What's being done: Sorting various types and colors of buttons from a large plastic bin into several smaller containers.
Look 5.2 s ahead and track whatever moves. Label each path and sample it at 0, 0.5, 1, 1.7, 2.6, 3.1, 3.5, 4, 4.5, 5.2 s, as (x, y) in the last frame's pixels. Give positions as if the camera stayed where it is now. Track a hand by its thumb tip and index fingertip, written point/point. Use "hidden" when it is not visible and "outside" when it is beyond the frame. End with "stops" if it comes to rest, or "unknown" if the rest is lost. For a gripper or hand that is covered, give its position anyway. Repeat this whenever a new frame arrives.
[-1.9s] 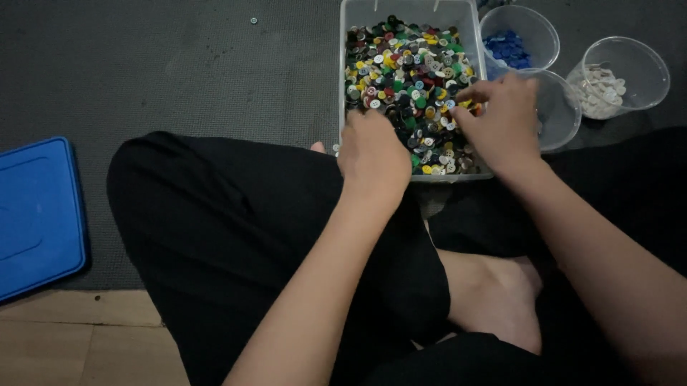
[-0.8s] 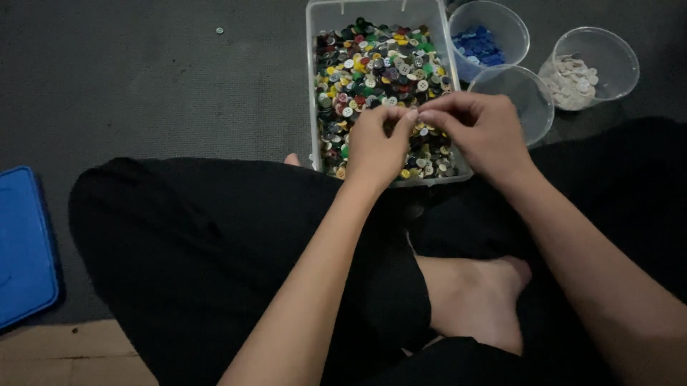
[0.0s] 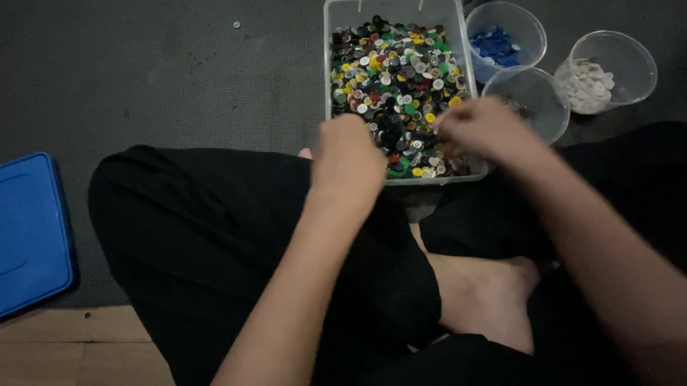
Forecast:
handful of mixed buttons: hidden (418, 159) (407, 87) hidden hidden hidden hidden hidden hidden hidden
small blue button: hidden hidden hidden hidden (399, 107) (413, 98) (486, 63) hidden hidden hidden
left hand: (360, 150)/(366, 149) (396, 145)/(380, 153) (363, 72)/(353, 45) (371, 109)/(364, 98) (367, 113)/(373, 107) (357, 126)/(365, 101) (357, 128)/(361, 97) (351, 129)/(360, 107) (352, 132)/(366, 96) (349, 131)/(358, 83)
right hand: (439, 130)/(438, 129) (409, 142)/(419, 151) (477, 65)/(460, 68) (446, 129)/(433, 120) (406, 111)/(408, 98) (418, 100)/(428, 110) (492, 52)/(490, 54) (466, 109)/(462, 97) (390, 143)/(385, 130) (391, 121)/(383, 97)

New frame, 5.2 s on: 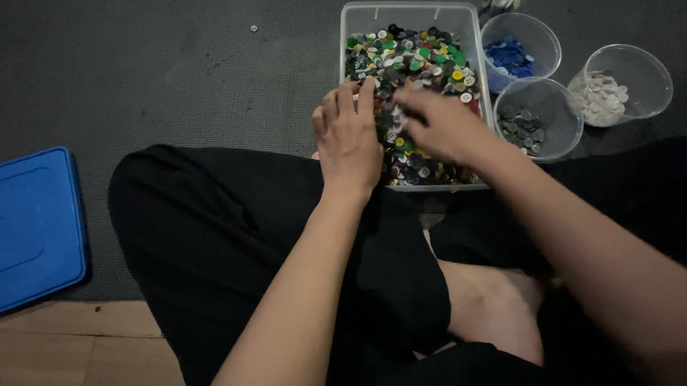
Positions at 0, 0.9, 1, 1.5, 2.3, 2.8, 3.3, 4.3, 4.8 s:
left hand: (360, 133)/(371, 84) (372, 136)/(369, 93) (366, 132)/(369, 89) (367, 138)/(371, 135) (366, 137)/(362, 87) (360, 129)/(373, 102) (377, 131)/(387, 94) (377, 129)/(384, 94) (392, 138)/(392, 141)
right hand: (403, 123)/(395, 99) (412, 140)/(406, 134) (431, 125)/(429, 108) (407, 145)/(399, 135) (390, 155)/(387, 159) (438, 125)/(431, 114) (440, 107)/(437, 80) (457, 61)/(463, 65) (502, 62)/(498, 48)

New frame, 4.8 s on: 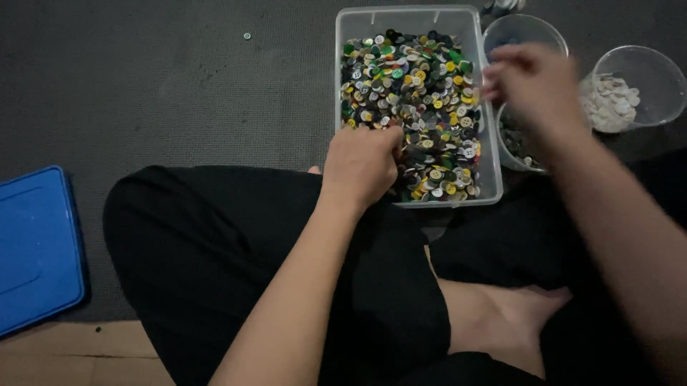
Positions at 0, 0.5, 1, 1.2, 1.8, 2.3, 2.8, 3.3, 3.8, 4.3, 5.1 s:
left hand: (389, 150)/(389, 153) (351, 136)/(355, 110) (354, 143)/(360, 125) (358, 143)/(357, 121) (361, 145)/(358, 120) (363, 140)/(363, 118) (352, 132)/(359, 113) (349, 132)/(359, 113) (348, 137)/(355, 109) (361, 140)/(370, 131) (403, 136)/(409, 155)
right hand: (499, 71)/(495, 56) (431, 124)/(420, 105) (430, 116)/(418, 110) (420, 106)/(421, 102) (461, 92)/(463, 96) (507, 91)/(511, 66) (446, 164)/(446, 152) (413, 191)/(442, 150) (435, 181)/(427, 148) (457, 82)/(447, 88) (421, 125)/(440, 144)

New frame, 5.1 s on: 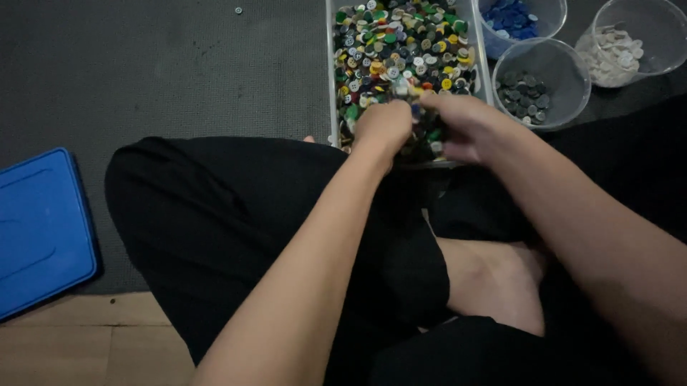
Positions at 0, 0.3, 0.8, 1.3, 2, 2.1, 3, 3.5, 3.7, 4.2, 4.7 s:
handful of mixed buttons: (421, 120) (419, 61) hidden hidden hidden hidden hidden hidden hidden hidden hidden
handful of mixed buttons: hidden hidden hidden (427, 141) (421, 94) hidden hidden hidden hidden hidden hidden
left hand: (393, 107)/(401, 128) (385, 52)/(385, 55) (366, 111)/(369, 97) (400, 137)/(393, 140) (359, 93)/(364, 74) (367, 104)/(372, 100) (358, 113)/(364, 95) (363, 124)/(369, 118) (367, 124)/(371, 121) (385, 122)/(385, 121) (395, 141)/(399, 133)
right hand: (411, 95)/(433, 116) (457, 21)/(438, 36) (458, 110)/(443, 100) (421, 123)/(439, 129) (475, 55)/(462, 53) (478, 81)/(467, 72) (438, 136)/(437, 125) (431, 159)/(427, 156) (432, 165)/(431, 163) (434, 117)/(430, 122) (487, 80)/(483, 85)

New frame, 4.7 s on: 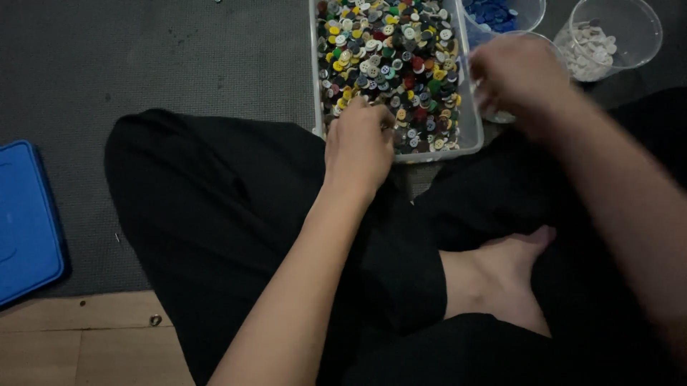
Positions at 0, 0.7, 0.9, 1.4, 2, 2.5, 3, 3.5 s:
green button: hidden hidden hidden hidden hidden hidden (354, 135) (416, 89)
left hand: (386, 136)/(389, 128) (378, 129)/(377, 125) (377, 130)/(379, 127) (316, 81)/(305, 45) (300, 103)/(303, 85) (307, 129)/(307, 114) (307, 126)/(280, 117) (270, 109)/(272, 89)
right hand: (474, 76)/(470, 81) (426, 137)/(416, 131) (422, 148)/(414, 134) (424, 100)/(422, 113) (376, 150)/(363, 149) (421, 106)/(403, 83) (364, 141)/(361, 131) (423, 94)/(420, 93)

